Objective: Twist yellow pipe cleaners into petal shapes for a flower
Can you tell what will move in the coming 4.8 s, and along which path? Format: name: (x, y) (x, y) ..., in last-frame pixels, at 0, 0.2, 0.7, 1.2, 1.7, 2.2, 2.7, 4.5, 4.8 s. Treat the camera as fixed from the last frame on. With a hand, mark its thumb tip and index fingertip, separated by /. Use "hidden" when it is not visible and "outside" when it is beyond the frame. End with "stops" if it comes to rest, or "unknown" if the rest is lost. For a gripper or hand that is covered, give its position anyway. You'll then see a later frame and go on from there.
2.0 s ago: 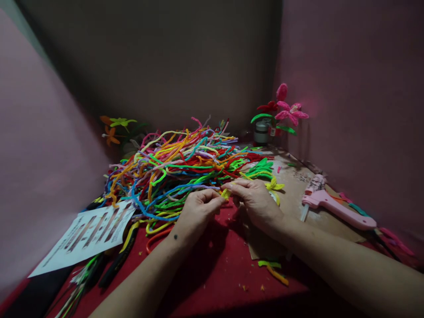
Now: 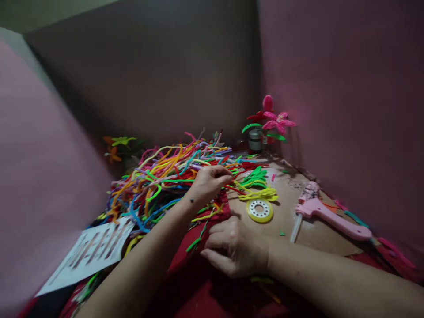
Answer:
long yellow pipe cleaner: (205, 216) (205, 216) (205, 216) (204, 208) (233, 167) (197, 188) (185, 224) (194, 148) (151, 180)
left hand: (231, 179)/(233, 181) (198, 188)/(199, 191) (200, 218)/(200, 225) (202, 211)/(205, 212) (180, 199)/(184, 200) (184, 193)/(193, 186) (163, 186)/(168, 194) (77, 183)/(75, 176) (173, 187)/(178, 186)
right hand: (206, 257)/(215, 262) (207, 245)/(223, 253) (217, 184)/(218, 200) (207, 204)/(204, 201) (272, 140)/(267, 148) (241, 168)/(237, 169) (226, 206)/(210, 220) (224, 211)/(221, 221) (202, 231)/(198, 244)

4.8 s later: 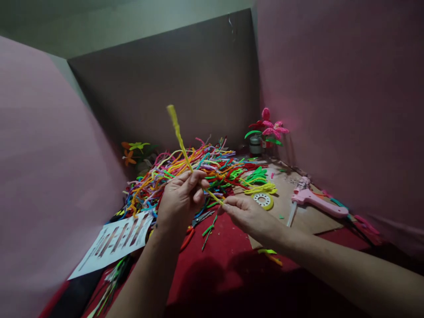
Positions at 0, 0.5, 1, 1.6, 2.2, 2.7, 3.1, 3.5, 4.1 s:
long yellow pipe cleaner: (189, 166) (183, 179) (195, 173) (215, 176) (218, 178) (218, 181) (216, 181) stops
left hand: (203, 172)/(205, 173) (174, 167)/(175, 167) (187, 165)/(190, 165) (214, 174)/(215, 174) (219, 178)/(222, 184) (222, 182)/(225, 188) (224, 184)/(227, 186) (223, 184)/(224, 188) (220, 182)/(223, 182)
right hand: (222, 207)/(219, 217) (234, 199)/(233, 208) (223, 174)/(217, 178) (225, 176)/(223, 178) (223, 189)/(223, 195) (225, 193)/(224, 200) (225, 196)/(225, 202) stops

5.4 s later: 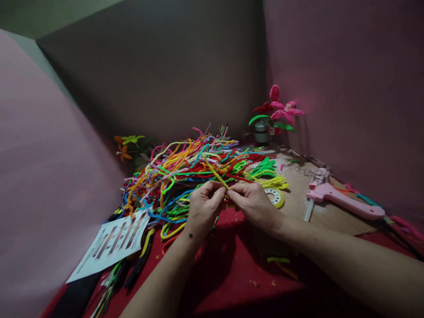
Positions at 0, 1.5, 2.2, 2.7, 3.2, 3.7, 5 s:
long yellow pipe cleaner: (220, 179) (221, 189) (221, 203) (218, 210) (217, 207) (216, 206) (221, 190)
red-handled cutting pliers: (171, 241) (171, 241) (183, 236) (206, 206) (207, 205) (207, 205) (196, 224)
left hand: (227, 189)/(227, 193) (181, 229)/(180, 234) (179, 229)/(189, 219) (192, 219)/(202, 203) (193, 219)/(202, 204) (197, 220)/(205, 211) (194, 222)/(199, 210)
right hand: (229, 192)/(231, 206) (233, 183)/(233, 183) (231, 189)/(228, 191) (227, 192)/(227, 194) (227, 193)/(225, 192) (226, 193)/(229, 196) (231, 181)/(232, 183)

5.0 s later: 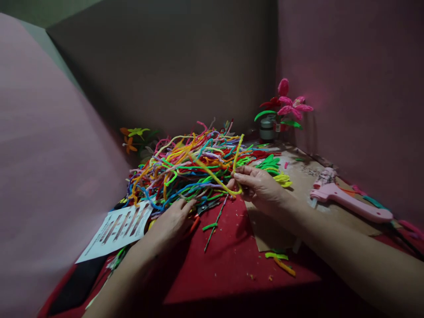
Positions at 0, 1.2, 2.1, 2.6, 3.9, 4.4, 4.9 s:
long yellow pipe cleaner: (222, 185) (218, 178) (217, 177) (209, 177) (208, 172) stops
red-handled cutting pliers: (197, 217) (180, 228) stops
left hand: (194, 215)/(200, 204) (229, 185)/(226, 192) (226, 185)/(226, 187) (222, 184)/(221, 187) (226, 186)/(222, 188) (223, 182)/(218, 184) (226, 188)/(225, 192)
right hand: (232, 177)/(234, 178) (227, 185)/(231, 188) (231, 187)/(231, 191) (226, 192)/(228, 195) (222, 196)/(227, 200) (225, 189)/(223, 200) (223, 191)/(228, 202)

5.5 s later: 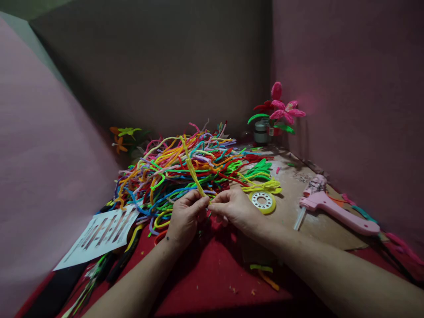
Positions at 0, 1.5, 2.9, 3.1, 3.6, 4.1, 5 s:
long yellow pipe cleaner: (195, 178) (199, 182) (221, 175) (217, 175) (211, 188) (207, 196) (206, 203)
left hand: (211, 199)/(208, 203) (211, 197)/(210, 198) (224, 205)/(222, 212) (224, 205)/(220, 211) (212, 197)/(208, 197) (209, 204)/(216, 202) (209, 200)/(204, 209)
right hand: (210, 206)/(213, 211) (208, 203)/(215, 208) (217, 192)/(223, 193) (216, 193)/(223, 196) (211, 202)/(217, 205) (216, 208)/(218, 210) (217, 204)/(212, 211)

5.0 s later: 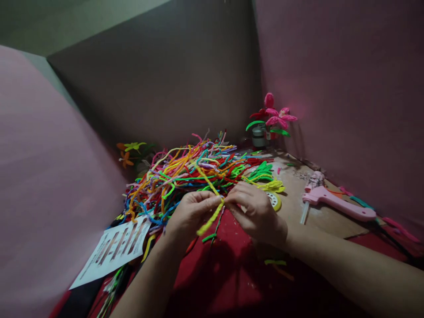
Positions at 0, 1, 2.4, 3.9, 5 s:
long yellow pipe cleaner: (218, 204) (219, 193) (225, 211) (234, 220) (229, 221)
left hand: (220, 202)/(217, 210) (218, 197)/(217, 204) (226, 210)/(223, 214) (220, 201)/(218, 206) (222, 201)/(220, 207)
right hand: (229, 204)/(225, 211) (223, 204)/(226, 210) (224, 208)/(226, 215) (224, 213)/(225, 220) (221, 212)/(221, 218)

